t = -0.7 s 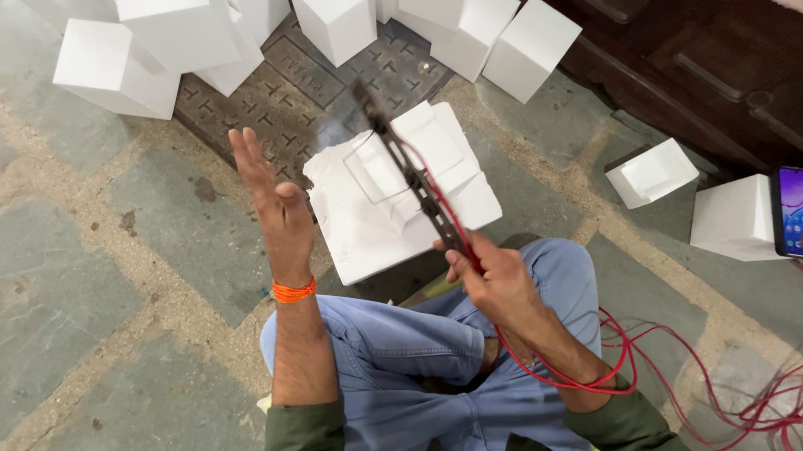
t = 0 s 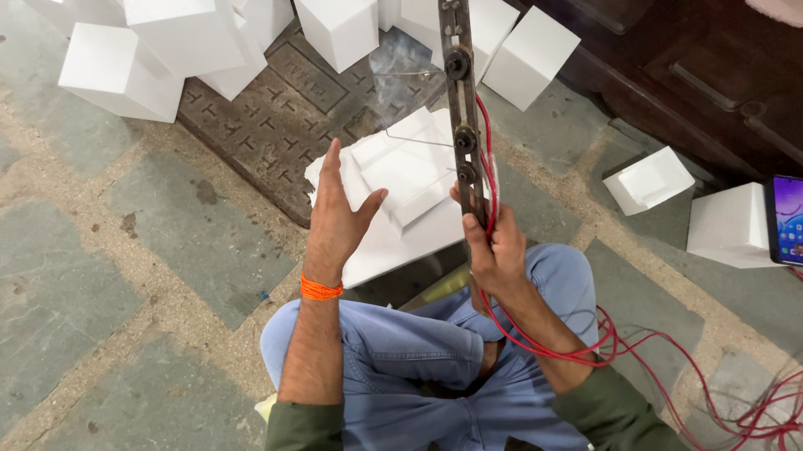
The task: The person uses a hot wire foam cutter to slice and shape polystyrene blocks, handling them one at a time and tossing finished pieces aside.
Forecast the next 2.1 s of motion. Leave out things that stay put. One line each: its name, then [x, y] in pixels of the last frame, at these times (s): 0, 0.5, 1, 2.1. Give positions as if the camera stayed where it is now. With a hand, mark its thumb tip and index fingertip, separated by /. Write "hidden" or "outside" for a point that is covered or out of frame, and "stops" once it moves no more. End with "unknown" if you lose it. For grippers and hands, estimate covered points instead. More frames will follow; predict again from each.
hot wire foam cutter with red cable: [465, 144] [478, 146] [485, 144] [482, 152]
white polystyrene block: [403, 169] [403, 169] [403, 169] [296, 241]
left hand: [386, 194]/[333, 141] [372, 203]/[380, 174] [380, 220]/[363, 171] [258, 283]/[221, 259]
right hand: [469, 218]/[473, 204] [469, 205]/[473, 190] [471, 201]/[473, 190] [472, 208]/[473, 200]

